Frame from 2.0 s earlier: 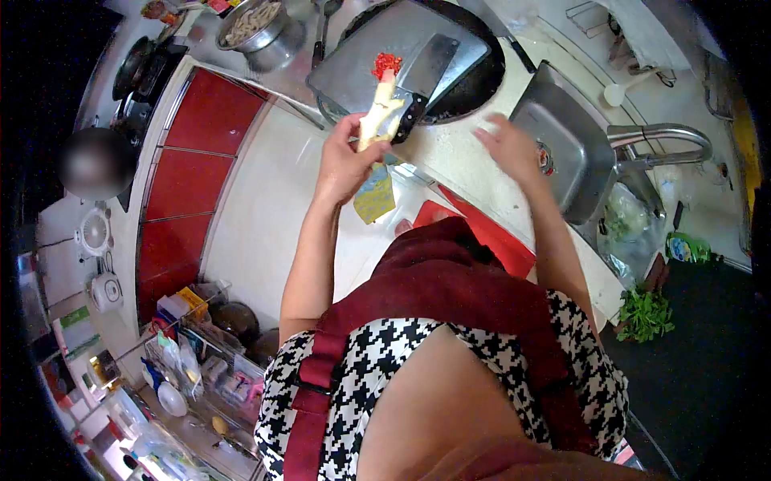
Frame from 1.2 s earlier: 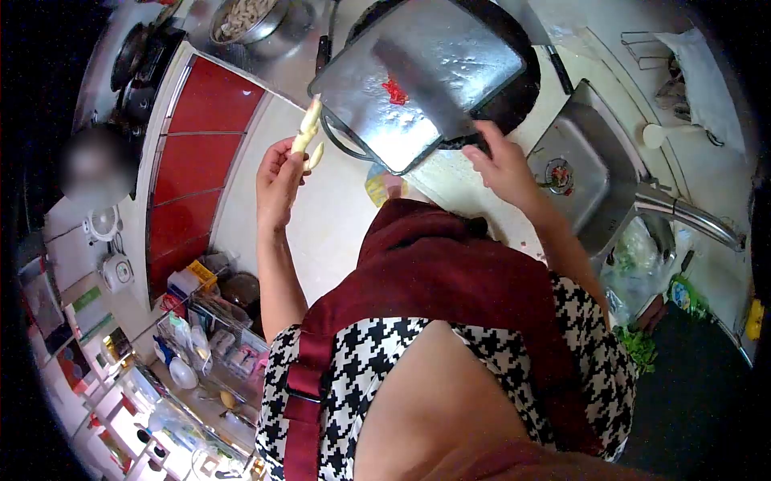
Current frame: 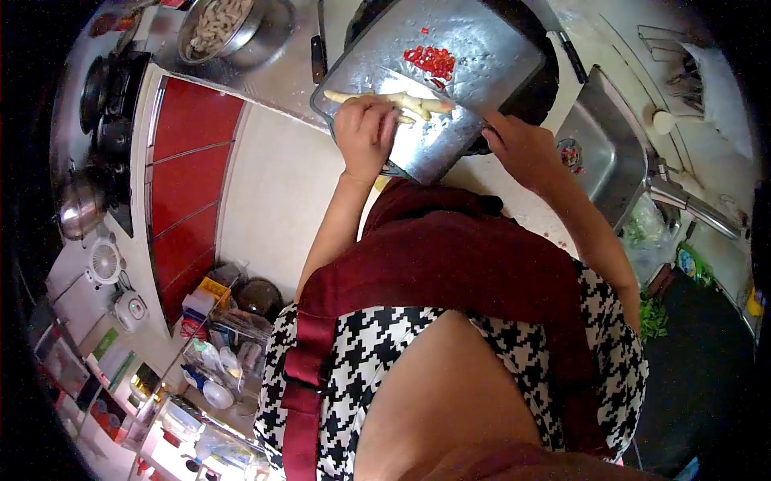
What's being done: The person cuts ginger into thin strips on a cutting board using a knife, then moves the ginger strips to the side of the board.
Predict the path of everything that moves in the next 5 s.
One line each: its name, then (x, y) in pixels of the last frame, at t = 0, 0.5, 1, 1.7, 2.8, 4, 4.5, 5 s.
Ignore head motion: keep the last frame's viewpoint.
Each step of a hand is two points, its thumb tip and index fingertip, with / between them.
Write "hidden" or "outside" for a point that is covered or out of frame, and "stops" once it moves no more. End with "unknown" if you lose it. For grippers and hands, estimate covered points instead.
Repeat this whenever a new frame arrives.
cleaver with black handle: (436, 94) (428, 128) (415, 123) (411, 51) (444, 109) (426, 116) (442, 122) (432, 113)
ginger piece with pink tip: (407, 106) (416, 116) (421, 117) (432, 115) (429, 127) (427, 106) (433, 113) (433, 117)
long pale ginger piece: hidden hidden hidden (339, 79) (399, 14) stops
left hand: (398, 115)/(387, 106) (384, 132)/(380, 125) (393, 142)/(390, 137) (321, 100)/(312, 101) (411, 134)/(423, 119) (422, 125)/(419, 114) stops
right hand: (486, 133)/(491, 120) (475, 168)/(478, 148) (466, 161)/(472, 153) (457, 111)/(466, 107) (502, 142)/(499, 126) (490, 152)/(490, 146) (510, 164)/(511, 161) (495, 151)/(500, 148)

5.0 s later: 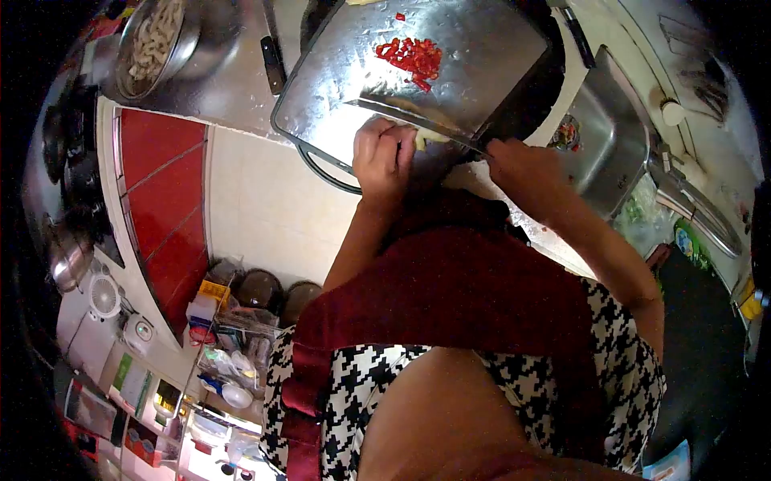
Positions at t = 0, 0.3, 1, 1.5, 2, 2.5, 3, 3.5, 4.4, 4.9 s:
cleaver with black handle: (417, 124) (429, 133) (418, 129) (406, 123) (417, 133) (418, 125) (431, 141) (414, 133) (421, 134) (391, 116)
right hand: (493, 164)/(499, 160) (510, 176)/(514, 175) (496, 172)/(497, 169) (485, 166)/(485, 160) (492, 183)/(496, 173) (486, 167)/(493, 165) (508, 187)/(513, 185) (490, 177)/(493, 173) (494, 180)/(499, 179) (461, 155)/(469, 151)

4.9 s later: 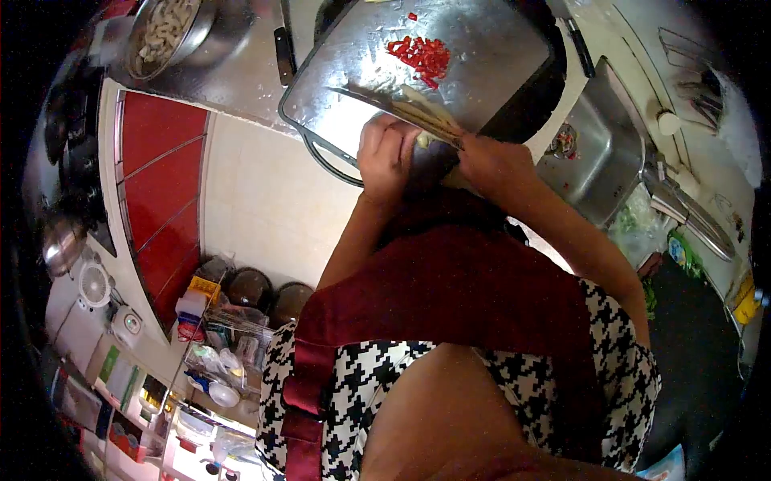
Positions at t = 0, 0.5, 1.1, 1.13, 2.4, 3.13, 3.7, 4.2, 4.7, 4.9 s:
cleaver with black handle: (398, 112) (418, 123) (422, 125) (422, 124) (401, 104) (499, 68) (490, 72) (437, 98) (435, 123) (433, 128)
ginger piece with pink tip: (428, 119) (427, 118) (426, 117) (425, 116) (427, 116) (449, 126) (446, 127) (421, 129) (416, 127) (410, 126)
left hand: (416, 130)/(408, 130) (416, 132)/(408, 129) (413, 133)/(410, 129) (412, 133)/(410, 129) (412, 137)/(410, 134) (451, 145)/(461, 126) (443, 138)/(443, 120) (419, 140)/(419, 122) (413, 138)/(414, 133) (411, 139)/(412, 134)
right hand: (464, 152)/(472, 149) (475, 165)/(482, 160) (482, 174)/(492, 168) (479, 174)/(489, 168) (444, 151)/(454, 144) (533, 125)/(540, 125) (536, 153)/(540, 149) (494, 134)/(504, 128) (493, 160)/(504, 158) (503, 163)/(509, 161)

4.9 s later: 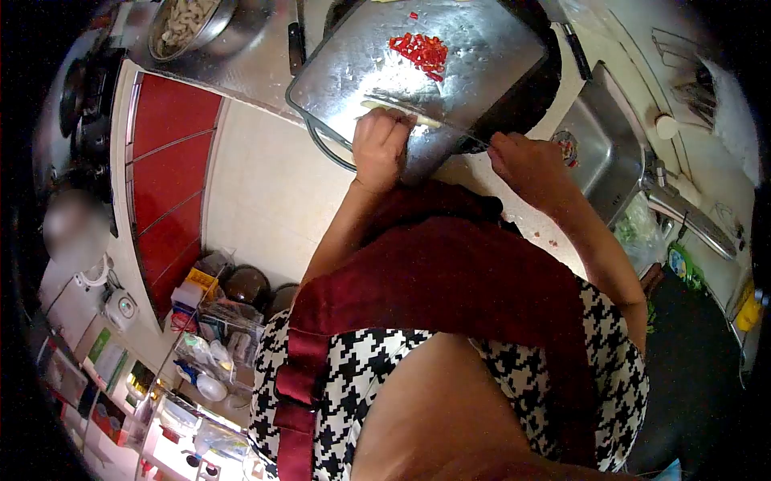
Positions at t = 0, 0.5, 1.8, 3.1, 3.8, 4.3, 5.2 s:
cleaver with black handle: (429, 118) (426, 121) (415, 119) (447, 111) (437, 115) (423, 102) (401, 98)
right hand: (496, 154)/(503, 151) (503, 163)/(507, 160) (492, 166)/(496, 161) (503, 164)/(513, 162) (516, 163)/(526, 160) (488, 137)/(500, 133) (471, 122)/(479, 117)

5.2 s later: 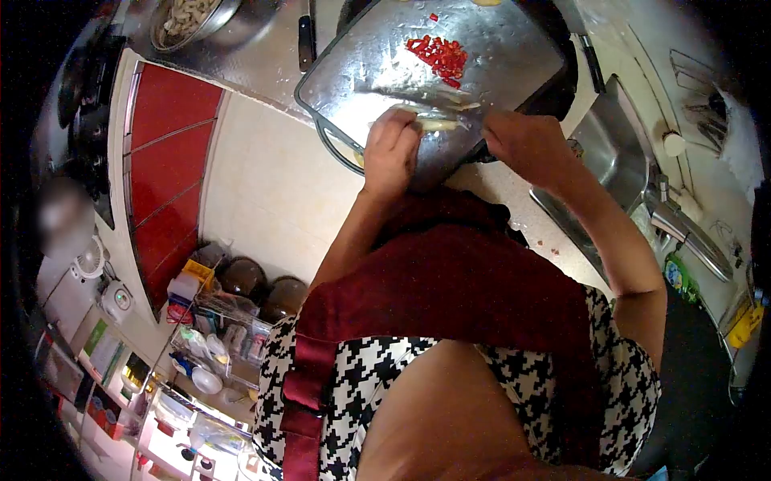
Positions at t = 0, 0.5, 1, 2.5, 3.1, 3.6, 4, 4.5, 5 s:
cleaver with black handle: (417, 103) (411, 91) (440, 121) (430, 113) (421, 105) (412, 116) (417, 102) (400, 111) (420, 117)
ginger piece with pink tip: (430, 119) (433, 123) (430, 123) (431, 121) (431, 123) (436, 114) (431, 126) (434, 109) (438, 105)
right hand: (488, 133)/(496, 129) (473, 119)/(483, 115) (506, 152)/(516, 149) (492, 142)/(499, 135) (480, 134)/(490, 128) (471, 147)/(480, 139) (486, 133)/(496, 131) (457, 140)/(468, 134) (480, 148)/(490, 138)

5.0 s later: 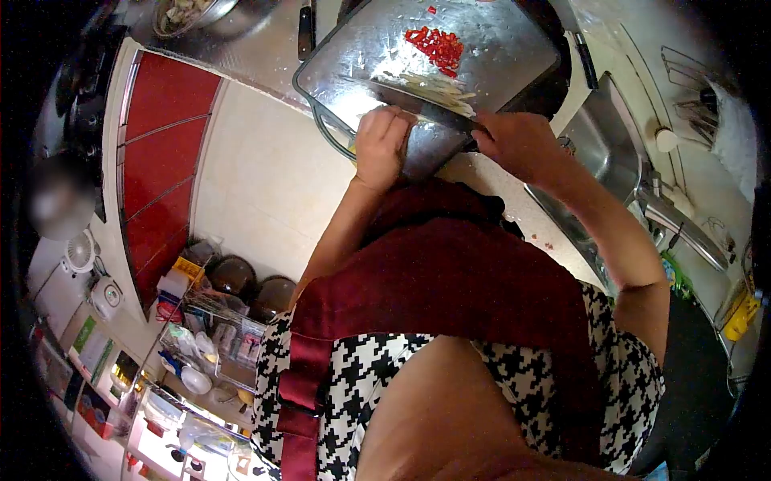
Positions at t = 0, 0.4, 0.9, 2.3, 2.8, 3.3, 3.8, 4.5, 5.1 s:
cleaver with black handle: (416, 105) (396, 100) (408, 101) (405, 98) (384, 99) (415, 56) (410, 96) (413, 99) (398, 92)
right hand: (475, 135)/(485, 127) (449, 129)/(457, 120) (469, 135)/(480, 128) (461, 136)/(475, 131) (438, 125)/(452, 120) (475, 98)/(485, 90) (468, 134)/(479, 130) (469, 137)/(478, 130) (452, 124)/(461, 119)

